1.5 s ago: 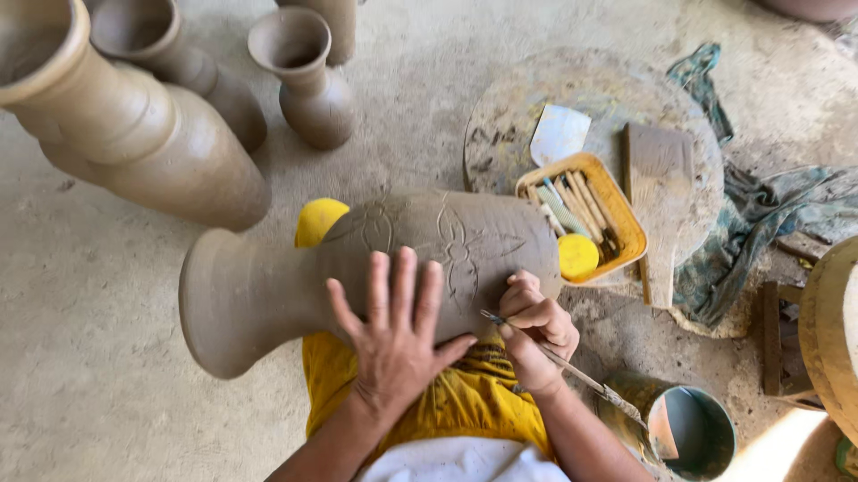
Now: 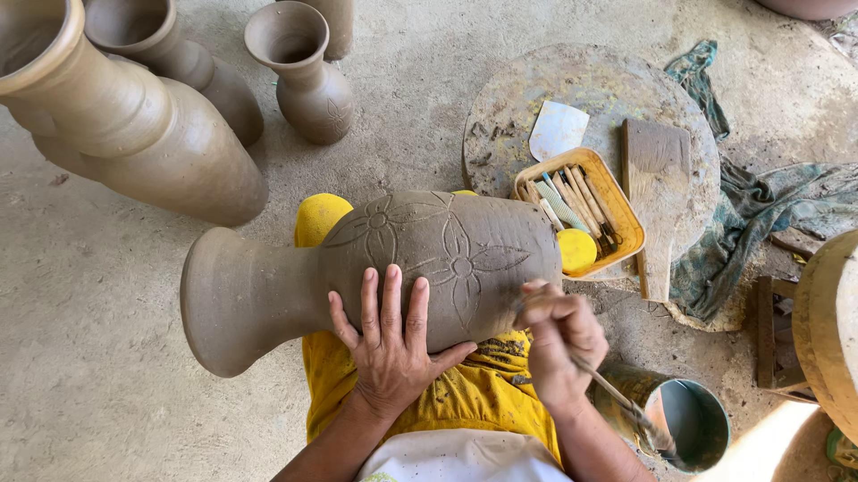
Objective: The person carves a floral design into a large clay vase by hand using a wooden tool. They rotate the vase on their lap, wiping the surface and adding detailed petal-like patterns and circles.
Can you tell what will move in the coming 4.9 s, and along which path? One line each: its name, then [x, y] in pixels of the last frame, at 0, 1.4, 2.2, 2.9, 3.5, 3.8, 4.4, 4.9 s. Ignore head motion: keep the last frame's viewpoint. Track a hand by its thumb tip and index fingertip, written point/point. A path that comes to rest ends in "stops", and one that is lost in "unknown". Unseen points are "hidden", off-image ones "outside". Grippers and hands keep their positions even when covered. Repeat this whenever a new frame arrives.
clay vase with carved flowers: [382, 274] [407, 324] [420, 239] [423, 245] [412, 241] [419, 228] [416, 235] [422, 228]
thin wooden carving tool: [593, 374] [519, 230] [537, 315] [537, 302] [582, 318] [586, 339] [493, 424] [467, 412]
left hand: [471, 349]/[414, 288] [342, 365]/[350, 332] [398, 179]/[343, 148] [403, 216]/[364, 175] [354, 324]/[345, 302] [344, 309]/[334, 299] [381, 323]/[334, 265] [388, 259]/[359, 204]
right hand: [523, 312]/[523, 316] [476, 235]/[456, 254] [516, 271]/[498, 251] [516, 262]/[502, 246] [560, 284]/[543, 277] [548, 307]/[546, 294] [452, 376]/[450, 371] [424, 353]/[423, 354]

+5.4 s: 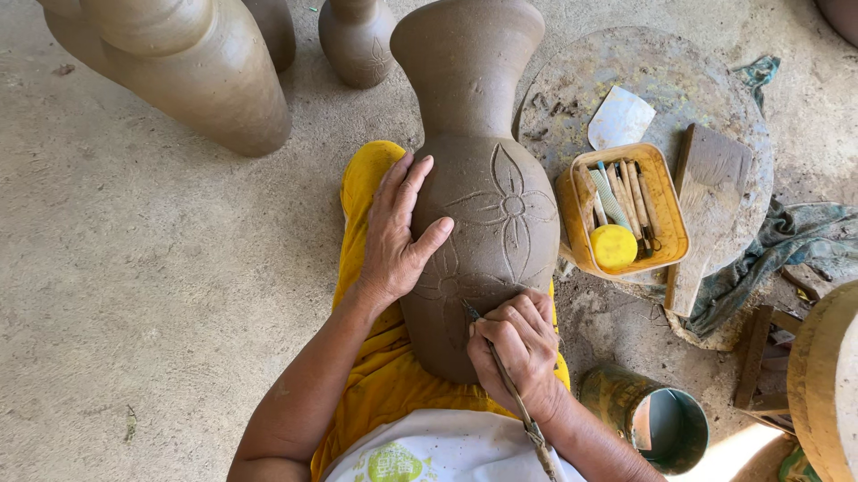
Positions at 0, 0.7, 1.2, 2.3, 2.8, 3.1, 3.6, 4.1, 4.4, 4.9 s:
clay vase with carved flowers: [477, 198] [474, 196] [475, 190] [475, 187] [472, 190] [472, 189] [474, 187] [472, 186] [471, 185] [458, 201]
thin wooden carving tool: [513, 391] [524, 404] [528, 414] [558, 456] [533, 384] [532, 384] [545, 400] [546, 418] [549, 425] [627, 413]
left hand: [454, 223]/[426, 156] [454, 225]/[426, 158] [451, 223]/[425, 156] [463, 217]/[424, 150] [481, 234]/[434, 159] [480, 234]/[434, 158] [482, 235]/[436, 158] [482, 231]/[436, 156] [479, 231]/[434, 157] [479, 312]/[457, 233]
right hand: [477, 327]/[482, 329] [493, 340]/[498, 351] [499, 354]/[505, 365] [520, 390]/[525, 399] [486, 319]/[496, 325] [488, 320]/[495, 325] [501, 340]/[514, 346] [506, 353]/[519, 359] [508, 364]/[521, 371] [563, 362]/[573, 375]

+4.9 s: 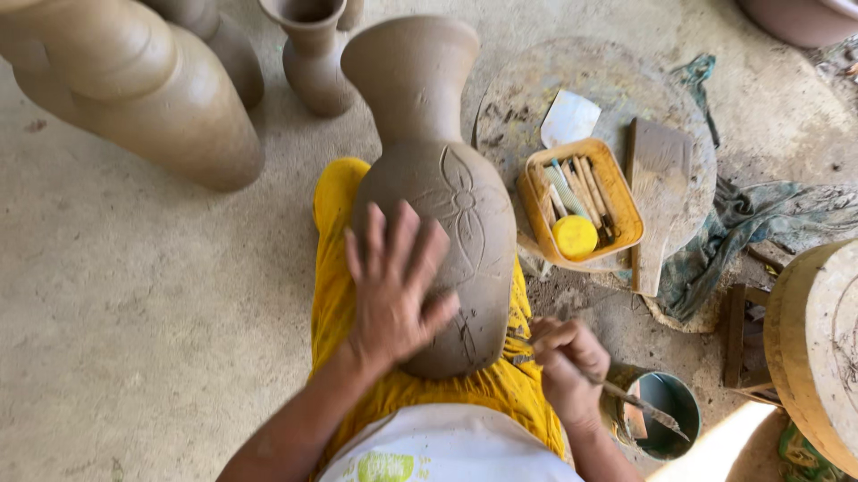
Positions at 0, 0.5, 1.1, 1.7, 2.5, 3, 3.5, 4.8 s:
clay vase with carved flowers: [430, 201] [436, 213] [444, 196] [447, 197] [445, 206] [443, 201] [442, 203] [445, 190]
thin wooden carving tool: [603, 384] [535, 292] [582, 293] [601, 320] [557, 295] [529, 313] [527, 344] [540, 367]
left hand: [456, 302]/[430, 227] [430, 237]/[397, 179] [480, 289]/[470, 229] [474, 290]/[463, 281] [434, 256]/[394, 198] [434, 256]/[391, 200] [433, 256]/[390, 199] [430, 252]/[386, 194]
right hand: [541, 344]/[551, 354] [478, 238]/[490, 249] [539, 224]/[537, 231] [548, 290]/[545, 288] [507, 242]/[514, 256] [493, 249]/[503, 263] [486, 283]/[499, 295] [501, 309]/[514, 319]

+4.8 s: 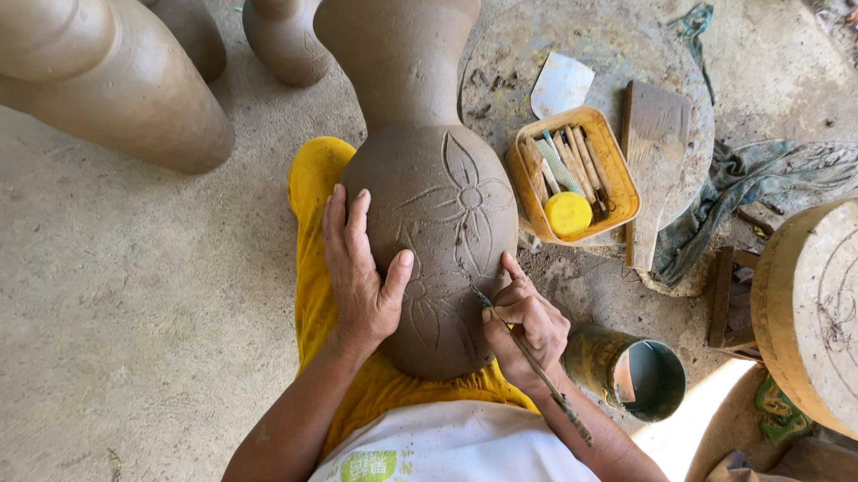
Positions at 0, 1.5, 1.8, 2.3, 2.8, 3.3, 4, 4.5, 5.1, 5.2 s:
thin wooden carving tool: [535, 368] [560, 366] [541, 355] [523, 330] [510, 325] [528, 342] [537, 355] [530, 362] [538, 386] [537, 390]
left hand: [412, 255]/[360, 194] [452, 276]/[398, 209] [450, 275]/[397, 209] [430, 270]/[398, 214] [430, 272]/[399, 215] [430, 271]/[398, 215] [427, 266]/[393, 201] stops
right hand: [492, 308]/[505, 319] [510, 308]/[523, 319] [489, 300]/[505, 311] [472, 271]/[487, 279] [460, 265]/[479, 277] [473, 287]/[493, 302] [485, 297]/[500, 310] [484, 302]/[504, 317] [493, 328]/[512, 344] [492, 332]/[512, 348]

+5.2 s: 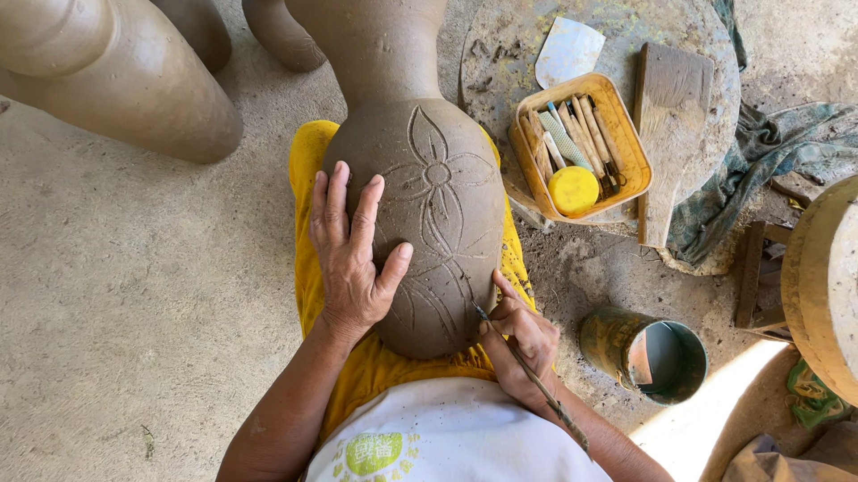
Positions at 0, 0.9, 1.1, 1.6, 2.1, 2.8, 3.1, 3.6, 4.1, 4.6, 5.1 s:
thin wooden carving tool: [532, 378] [563, 335] [563, 335] [558, 341] [540, 360] [536, 384] [539, 401] [553, 338] [544, 359] [543, 385] [546, 392]
left hand: [412, 248]/[374, 180] [398, 254]/[356, 183] [395, 255]/[352, 183] [409, 263]/[353, 184] [429, 265]/[353, 186] [428, 262]/[353, 180] [427, 261]/[352, 182] [427, 262]/[350, 181] [427, 262]/[352, 183] [426, 260]/[351, 181] [423, 258]/[346, 179]
right hand: [487, 318]/[506, 334] [515, 280]/[522, 294] [515, 279]/[521, 294] [509, 280]/[519, 294] [493, 298]/[507, 314] [486, 327]/[503, 340] [486, 344]/[505, 358] [506, 285]/[519, 299] [495, 300]/[506, 315] [493, 325]/[510, 342] [495, 336]/[509, 350]

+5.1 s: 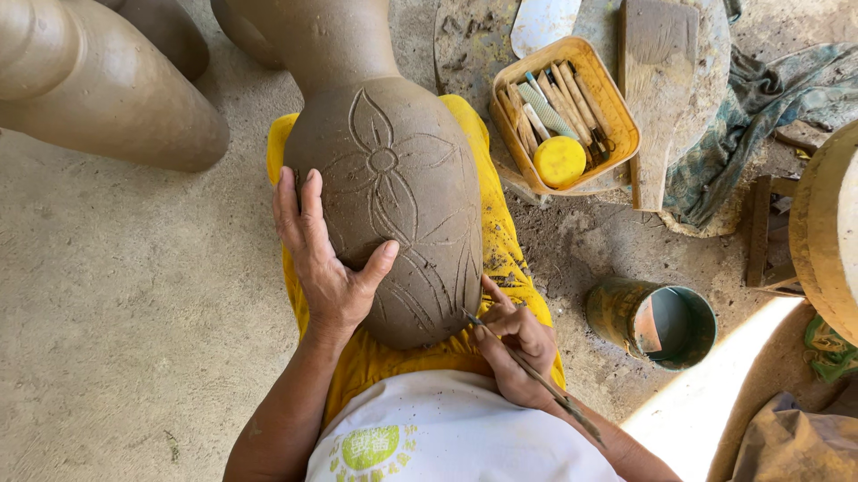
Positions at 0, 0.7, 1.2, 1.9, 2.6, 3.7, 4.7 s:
clay vase with carved flowers: [373, 145] [369, 151] [369, 155] [372, 149] [373, 158] [343, 77] [374, 162]
thin wooden carving tool: [536, 378] [530, 387] [535, 396] [585, 360] [493, 338] [541, 143] [550, 209]
left hand: [397, 251]/[312, 179] [401, 250]/[312, 177] [403, 252]/[314, 178] [414, 261]/[344, 186] [286, 230]/[250, 211] [220, 119]/[268, 71] [297, 188]/[285, 134]
right hand: [482, 324]/[496, 337] [472, 334]/[487, 345] [472, 340]/[491, 356] [524, 309]/[525, 315] [441, 323]/[442, 288] [504, 96]/[487, 63] [514, 156]/[482, 144]

